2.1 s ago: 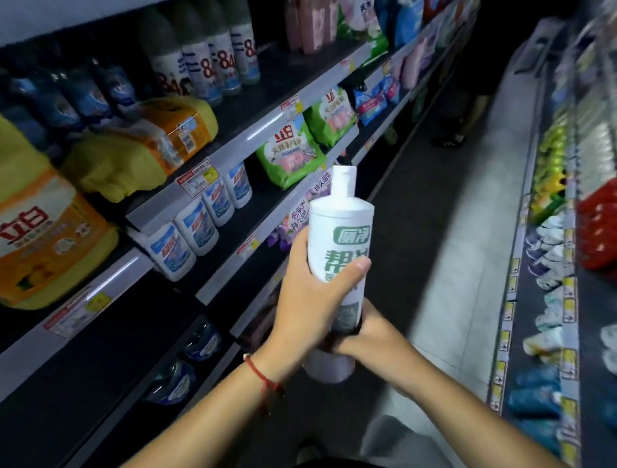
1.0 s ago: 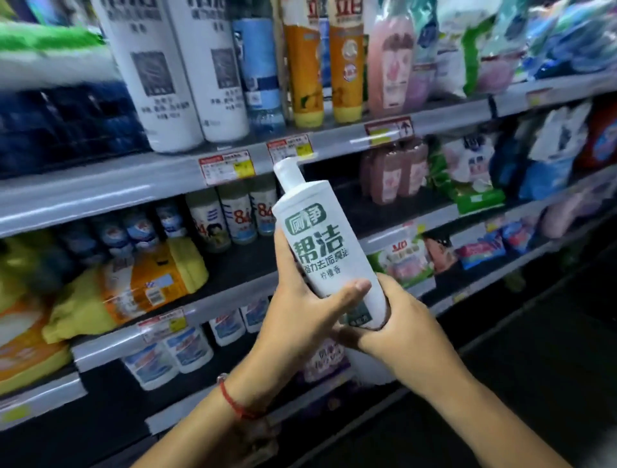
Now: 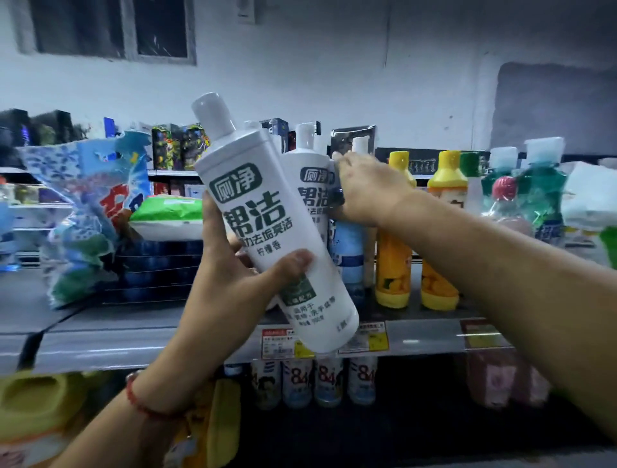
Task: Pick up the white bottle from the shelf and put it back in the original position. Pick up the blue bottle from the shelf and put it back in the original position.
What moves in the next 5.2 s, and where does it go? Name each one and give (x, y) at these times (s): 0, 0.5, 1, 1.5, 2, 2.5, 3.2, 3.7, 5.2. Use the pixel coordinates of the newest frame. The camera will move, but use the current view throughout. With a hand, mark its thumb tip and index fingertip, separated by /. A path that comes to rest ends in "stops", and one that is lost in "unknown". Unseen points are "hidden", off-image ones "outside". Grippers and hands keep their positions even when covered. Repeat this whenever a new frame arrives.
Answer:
white toilet cleaner bottle: (278, 234) (282, 204) (354, 204) (365, 216) (352, 222) stops
clear blue dish soap bottle: (347, 246) (375, 241) (519, 226) (552, 277) (483, 319) outside outside outside outside
left hand: (303, 260)/(245, 186) (330, 234)/(246, 145) (379, 231)/(326, 136) (383, 236)/(357, 158) (442, 278)/(426, 260) outside/(347, 449) outside outside outside
right hand: (327, 201)/(336, 151) (366, 235)/(373, 161) (545, 226)/(537, 99) (582, 288)/(558, 161) (519, 315)/(486, 219) outside/(340, 403) outside unknown

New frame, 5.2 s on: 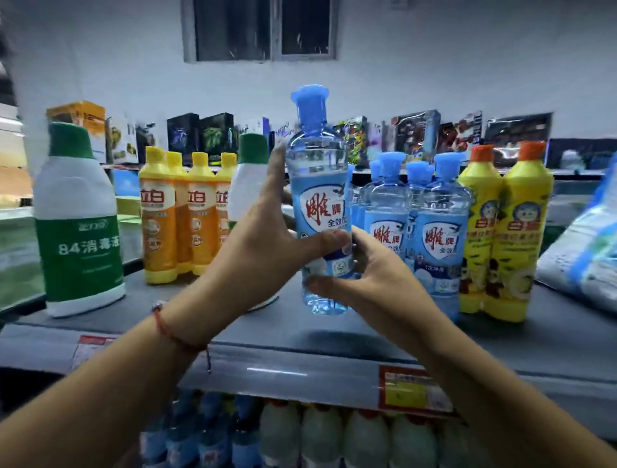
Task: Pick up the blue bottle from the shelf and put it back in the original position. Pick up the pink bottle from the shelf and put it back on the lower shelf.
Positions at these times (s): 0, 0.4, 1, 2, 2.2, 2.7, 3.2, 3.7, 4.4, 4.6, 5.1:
clear blue dish soap bottle: (321, 205) (327, 236) (324, 232) hidden hidden hidden hidden hidden hidden hidden hidden
left hand: (343, 240)/(286, 138) (342, 253)/(316, 165) (339, 250)/(309, 175) outside unknown
right hand: (309, 284)/(314, 246) (309, 279)/(346, 239) (319, 279)/(347, 221) outside unknown

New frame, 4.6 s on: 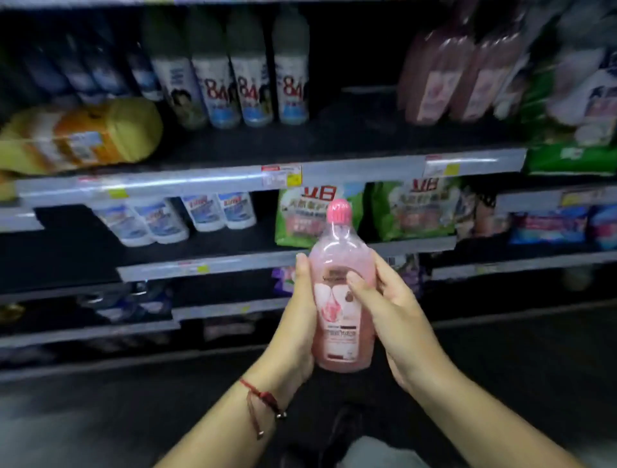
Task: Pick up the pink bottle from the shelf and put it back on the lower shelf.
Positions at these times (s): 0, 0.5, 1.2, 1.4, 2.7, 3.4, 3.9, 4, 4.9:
pink detergent bottle: (341, 291) (315, 335) (391, 320) (418, 302) (540, 69) (553, 62) stops
left hand: (305, 255)/(354, 270) (279, 299)/(329, 314) (423, 366)/(367, 284) (446, 354)/(411, 282) (500, 125)/(484, 93) (500, 186)/(474, 156) (490, 111)/(449, 69) (478, 84)/(437, 31) outside
right hand: (349, 276)/(348, 243) (327, 329)/(325, 295) (400, 306)/(375, 321) (430, 293)/(405, 285) (512, 121)/(533, 89) (533, 179)/(524, 147) (525, 106)/(521, 23) (518, 59)/outside outside

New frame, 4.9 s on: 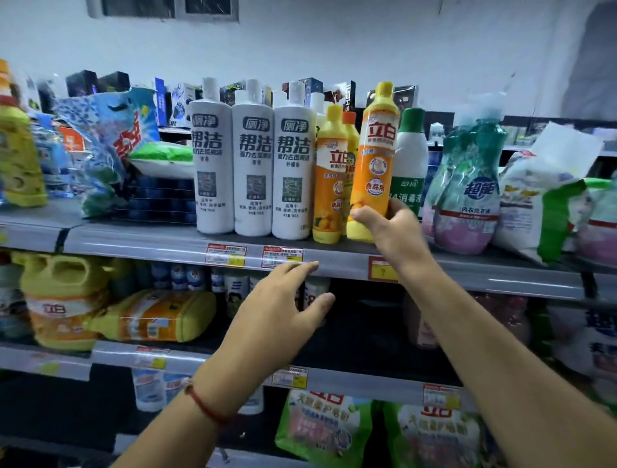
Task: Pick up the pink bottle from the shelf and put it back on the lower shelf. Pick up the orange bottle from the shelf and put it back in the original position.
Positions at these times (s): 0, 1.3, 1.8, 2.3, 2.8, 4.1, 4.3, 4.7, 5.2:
orange dish soap bottle with yellow cap: (373, 164) outside outside outside outside outside outside outside outside
left hand: (332, 291)/(318, 253) outside/(171, 463) outside outside outside outside outside outside outside
right hand: (349, 209)/(361, 201) outside outside outside outside outside outside outside outside

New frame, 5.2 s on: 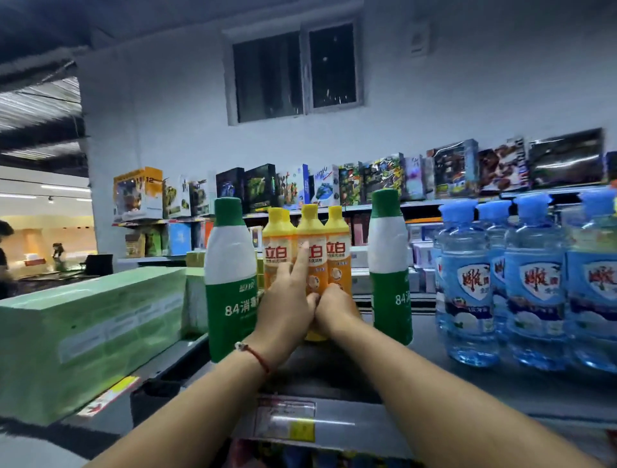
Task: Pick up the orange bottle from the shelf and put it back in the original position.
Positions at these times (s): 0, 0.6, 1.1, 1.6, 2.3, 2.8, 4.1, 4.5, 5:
left hand: (316, 290)/(303, 238) (327, 338)/(322, 285) unknown
right hand: (315, 296)/(315, 304) (335, 379)/(341, 321) unknown

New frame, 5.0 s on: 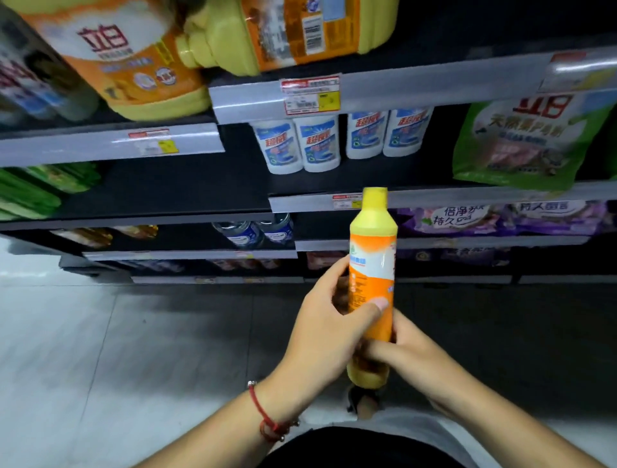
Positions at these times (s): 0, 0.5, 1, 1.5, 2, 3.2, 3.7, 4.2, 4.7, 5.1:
orange dish soap bottle with yellow cap: (371, 285) outside outside hidden outside outside hidden hidden hidden hidden
left hand: (378, 303)/(362, 257) (0, 307)/(41, 274) outside unknown
right hand: (350, 346)/(349, 309) outside/(57, 304) outside unknown

